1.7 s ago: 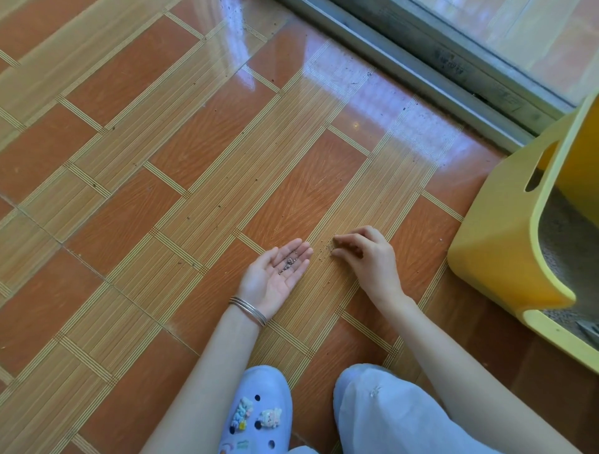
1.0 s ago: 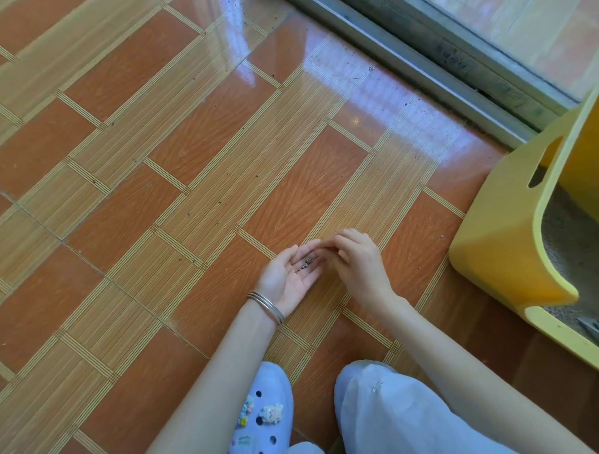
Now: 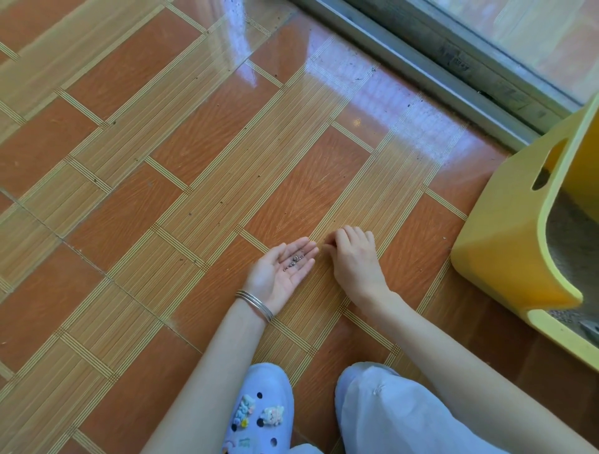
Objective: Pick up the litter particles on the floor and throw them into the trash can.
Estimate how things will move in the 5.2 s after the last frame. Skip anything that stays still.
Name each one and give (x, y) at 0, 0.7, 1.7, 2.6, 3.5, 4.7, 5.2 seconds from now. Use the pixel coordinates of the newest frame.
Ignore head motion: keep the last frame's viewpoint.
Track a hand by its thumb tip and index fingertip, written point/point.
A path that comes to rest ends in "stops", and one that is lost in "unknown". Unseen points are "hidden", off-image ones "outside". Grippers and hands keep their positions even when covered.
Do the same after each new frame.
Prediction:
left hand: (288, 246)/(312, 243) (278, 242)/(301, 236) (290, 246)/(313, 241) (277, 247)/(299, 243) (282, 246)/(305, 243) (280, 245)/(303, 241) (297, 247)/(319, 245)
right hand: (329, 240)/(331, 247) (333, 240)/(333, 237) (350, 248)/(352, 241) (322, 267)/(339, 264) (327, 233)/(336, 240) (326, 241)/(333, 241) (318, 238)/(325, 242)

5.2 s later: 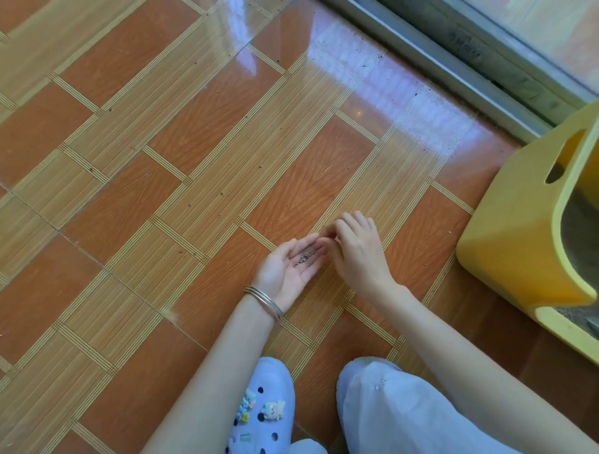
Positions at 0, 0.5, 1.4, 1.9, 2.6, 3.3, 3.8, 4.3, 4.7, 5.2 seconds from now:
gray cat litter particles: (306, 256) (278, 252) (299, 249) (283, 253) (293, 248) (292, 258) (283, 253) (297, 257) (286, 253) (285, 257)
left hand: (299, 241)/(322, 238) (272, 238)/(293, 232) (292, 235)/(315, 230) (276, 240)/(298, 234) (286, 233)/(309, 228) (287, 243)/(309, 238) (277, 239)/(299, 233) (291, 244)/(312, 241) (279, 239)/(301, 232) (277, 244)/(298, 238)
right hand: (321, 231)/(328, 235) (337, 240)/(341, 229) (330, 232)/(333, 228) (321, 234)/(327, 232) (343, 227)/(345, 222) (337, 224)/(342, 230) (328, 237)/(330, 229) (320, 238)/(324, 242) (352, 231)/(352, 224) (324, 236)/(325, 230)

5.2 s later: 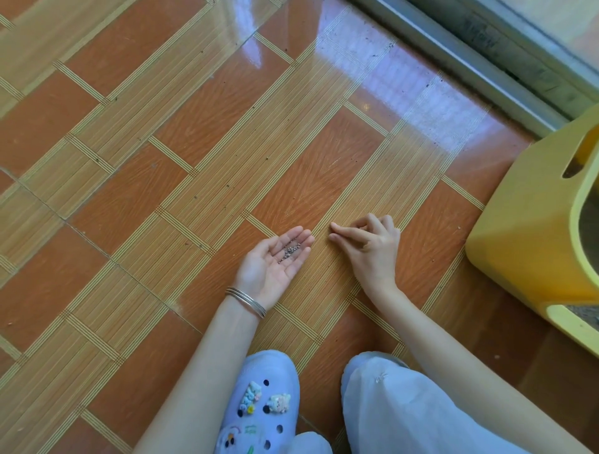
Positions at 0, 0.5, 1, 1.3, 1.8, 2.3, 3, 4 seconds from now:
gray cat litter particles: (291, 251) (297, 255) (366, 149) hidden hidden hidden hidden hidden
left hand: (284, 237)/(305, 231) (292, 239)/(314, 236) (349, 119)/(402, 115) unknown
right hand: (331, 230)/(332, 224) (331, 225)/(334, 231) (506, 116)/(484, 102) unknown

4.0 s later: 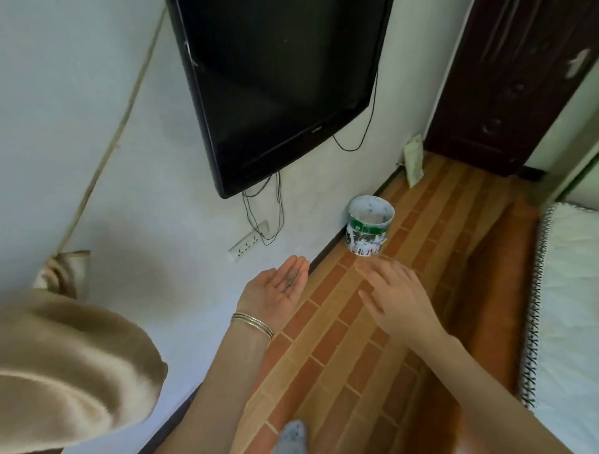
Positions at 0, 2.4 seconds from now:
gray cat litter particles: (288, 280) (397, 148)
left hand: (281, 274)/(301, 267) (397, 146)/(398, 146)
right hand: (363, 293)/(360, 268) (426, 127)/(420, 122)

